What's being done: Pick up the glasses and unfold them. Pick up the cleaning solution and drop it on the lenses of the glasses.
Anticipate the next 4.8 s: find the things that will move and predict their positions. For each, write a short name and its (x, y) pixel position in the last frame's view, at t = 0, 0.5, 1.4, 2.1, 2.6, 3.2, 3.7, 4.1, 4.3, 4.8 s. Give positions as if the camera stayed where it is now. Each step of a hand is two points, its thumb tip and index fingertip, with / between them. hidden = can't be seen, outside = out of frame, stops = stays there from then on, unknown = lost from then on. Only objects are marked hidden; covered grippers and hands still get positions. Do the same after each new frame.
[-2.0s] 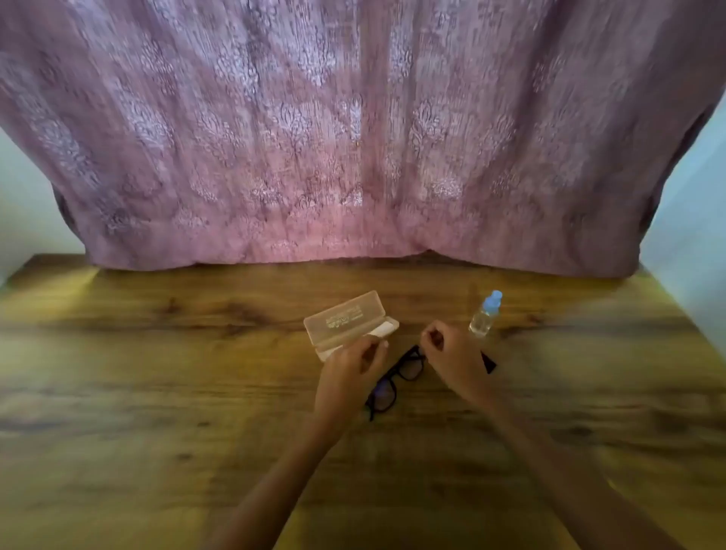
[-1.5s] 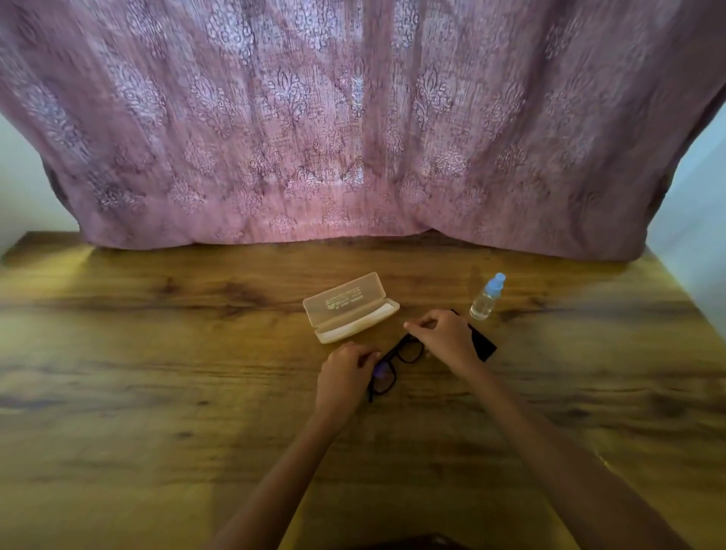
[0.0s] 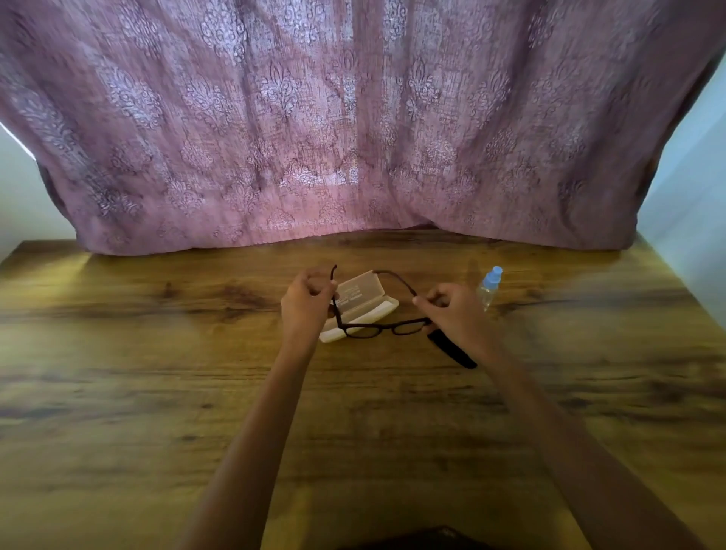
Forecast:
black-framed glasses: (385, 328) (396, 298) (414, 238) (409, 247) (408, 247) (413, 249) (415, 246) (413, 252) stops
small clear spray bottle with blue top: (488, 288) (488, 288) (488, 287) (470, 272) (420, 270) (412, 270) (437, 255) (459, 253) (459, 251) (483, 254)
left hand: (331, 280)/(323, 272) (344, 302)/(359, 282) (365, 255)/(363, 244) (364, 267)/(362, 257) (366, 271)/(367, 257) (367, 271)/(366, 257) (365, 271)/(363, 258) (362, 277)/(361, 263) stops
right hand: (415, 298)/(422, 307) (431, 265)/(434, 278) (478, 286)/(499, 265) (472, 263)/(473, 233) (400, 289)/(408, 244) (389, 298)/(396, 242) (406, 279)/(427, 225) (440, 273)/(447, 229) (432, 275)/(448, 226) (466, 263)/(481, 226)

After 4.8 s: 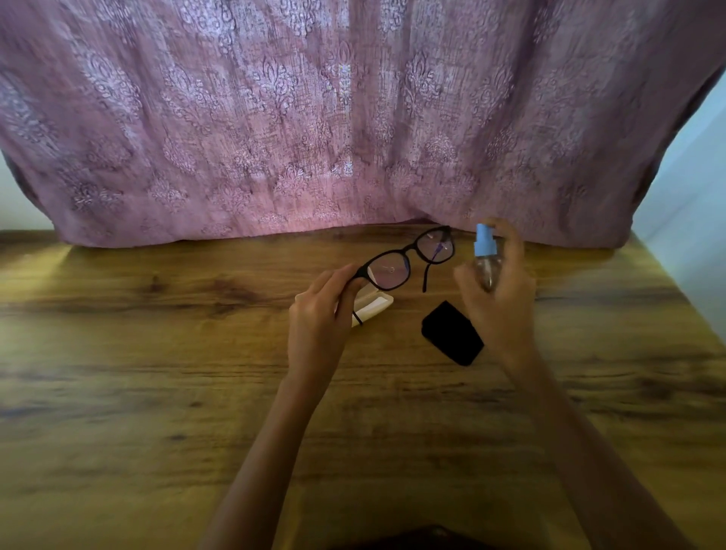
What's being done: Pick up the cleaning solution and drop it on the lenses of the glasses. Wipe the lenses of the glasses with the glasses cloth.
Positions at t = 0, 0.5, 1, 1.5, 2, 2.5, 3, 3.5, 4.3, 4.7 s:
black-framed glasses: (411, 252) (413, 266) (411, 274) (409, 277) (408, 281) (410, 281) (410, 280) (412, 278) stops
small clear spray bottle with blue top: (487, 256) (489, 291) (493, 296) stops
black glasses cloth: (453, 332) (453, 332) (453, 332) (451, 334) (446, 343) (442, 320) (421, 317) (415, 309) (427, 291) (416, 300)
left hand: (355, 279)/(356, 263) (362, 293)/(363, 275) (365, 299)/(363, 286) (363, 304)/(361, 289) (365, 308)/(361, 294) (371, 312)/(369, 296) (376, 315)/(376, 298) (378, 313)/(381, 294) stops
right hand: (464, 262)/(480, 223) (475, 291)/(486, 291) (475, 300)/(490, 295) (463, 338)/(471, 337) (446, 330)/(458, 333) (424, 308)/(427, 292) (416, 330)/(408, 304) (411, 318)/(402, 296) (424, 303)/(411, 280) (414, 308)/(397, 287)

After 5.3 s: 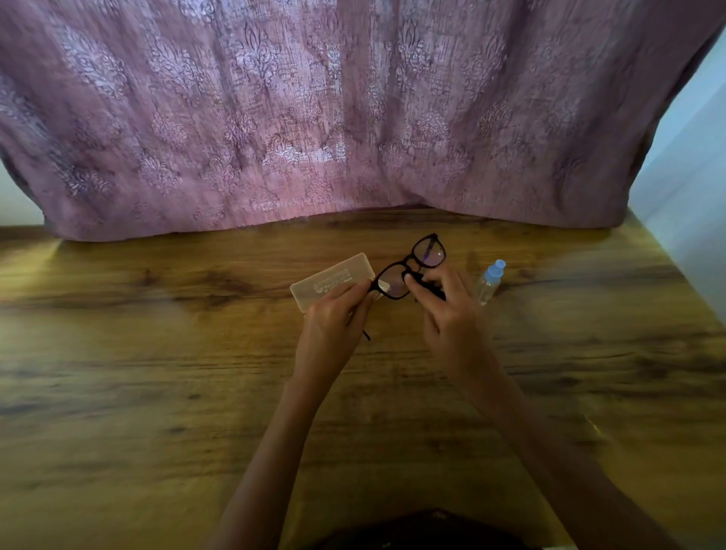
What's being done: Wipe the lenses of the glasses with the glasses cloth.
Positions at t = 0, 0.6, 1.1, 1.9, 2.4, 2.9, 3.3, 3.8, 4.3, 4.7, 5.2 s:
black glasses cloth: (427, 285) (408, 294) (412, 284) (412, 299) (415, 296) (417, 275) (429, 285) (424, 291) (405, 296) (425, 275) (411, 304)
right hand: (429, 295)/(417, 271) (408, 301)/(396, 280) (407, 295)/(398, 272) (408, 311)/(399, 287) (411, 307)/(401, 283) (413, 289)/(403, 264) (426, 297)/(416, 274) (420, 300)/(411, 278) (402, 303)/(391, 284) (421, 291)/(410, 266) (409, 317)/(396, 290)

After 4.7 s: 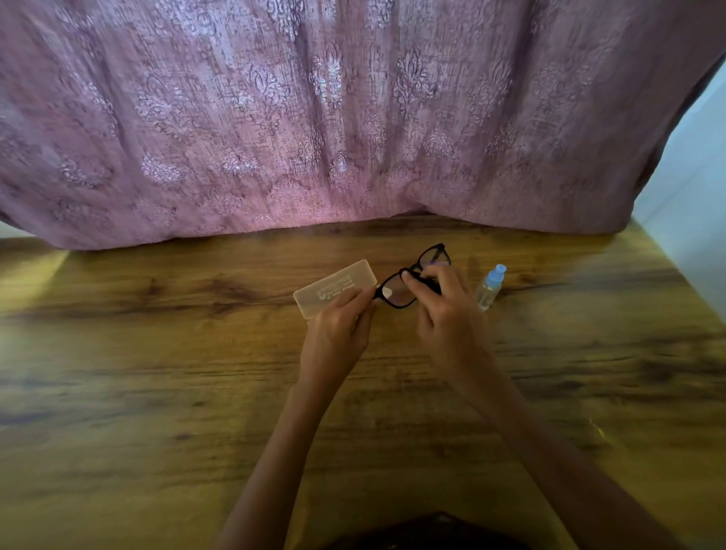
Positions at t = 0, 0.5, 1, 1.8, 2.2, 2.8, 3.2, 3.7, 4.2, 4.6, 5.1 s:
black-framed glasses: (415, 270) (412, 269) (408, 271) (394, 295) (391, 293) (385, 291) (384, 292) (386, 290) (388, 292) (388, 292) (380, 283)
black glasses cloth: (427, 281) (414, 309) (454, 292) (439, 300) (444, 305) (431, 289) (422, 293) (414, 296) (425, 276) (421, 276) (432, 277)
left hand: (375, 302)/(376, 287) (369, 305)/(372, 288) (357, 305)/(358, 288) (390, 281)/(394, 307) (389, 280)/(390, 307) (378, 277)/(384, 304) (376, 277)/(381, 302) (379, 277)/(385, 301) (383, 276)/(387, 302) (383, 275)/(382, 300) (373, 268)/(378, 291)
right hand: (423, 296)/(412, 272) (411, 323)/(399, 296) (456, 268)/(444, 271) (432, 271)/(425, 271) (431, 292)/(424, 270) (428, 293)/(418, 267) (418, 297)/(409, 275) (408, 302)/(401, 279) (424, 285)/(410, 263) (417, 289)/(403, 264) (431, 287)/(419, 261)

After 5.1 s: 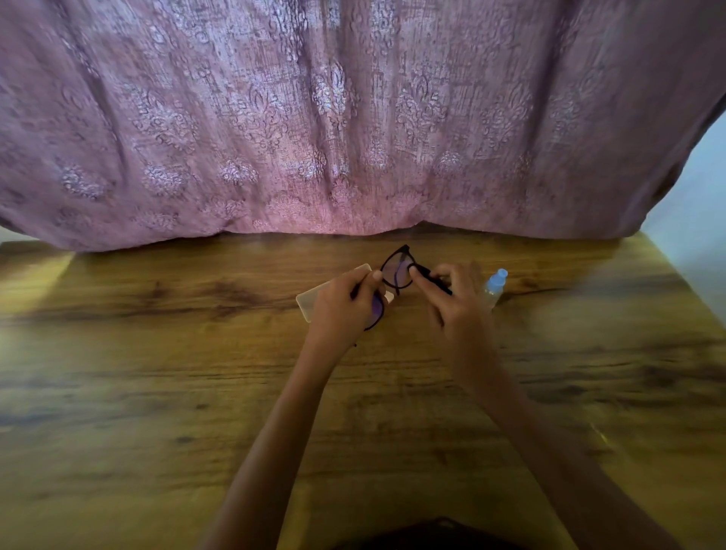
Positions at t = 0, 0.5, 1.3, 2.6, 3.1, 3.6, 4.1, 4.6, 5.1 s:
black glasses cloth: (433, 281) (427, 288) (426, 279) (418, 278) (420, 275) (419, 288) (416, 294) (418, 278) (429, 283)
right hand: (433, 291)/(420, 265) (425, 303)/(410, 273) (424, 289)/(411, 263) (416, 287)/(399, 264) (419, 285)/(400, 264) (420, 297)/(405, 275) (416, 301)/(400, 278) (414, 287)/(401, 264) (429, 291)/(415, 263)

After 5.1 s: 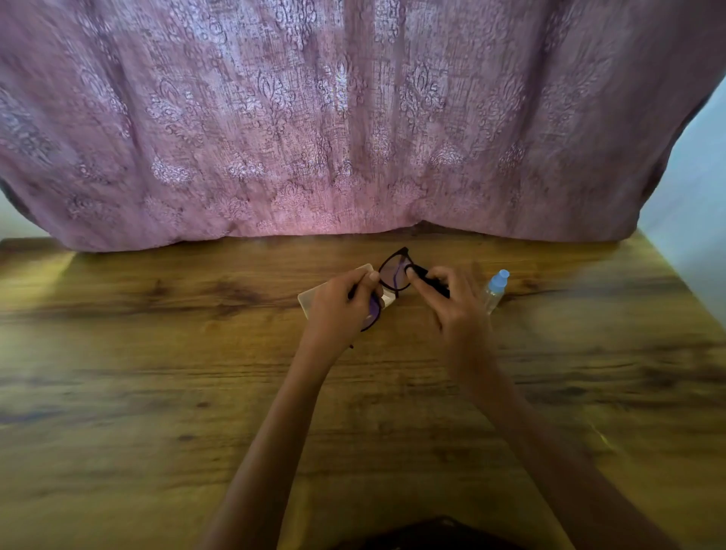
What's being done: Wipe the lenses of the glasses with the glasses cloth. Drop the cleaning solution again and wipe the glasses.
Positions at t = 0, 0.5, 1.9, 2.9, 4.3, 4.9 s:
black-framed glasses: (380, 288) (380, 287) (397, 283) (384, 273) (409, 269) (410, 271)
small clear spray bottle with blue top: (493, 293) (493, 293) (493, 293) (493, 293) (409, 294) (410, 293)
black glasses cloth: (432, 282) (427, 288) (444, 337) (444, 337) hidden hidden
left hand: (373, 271)/(379, 297) (373, 269)/(378, 295) (390, 273)/(388, 259) (346, 268)/(348, 262) (361, 278)/(361, 267) (357, 279)/(360, 266)
right hand: (431, 291)/(418, 263) (423, 298)/(413, 270) (413, 253)/(406, 258) (491, 289)/(511, 272) (391, 310)/(393, 260) (388, 309)/(394, 261)

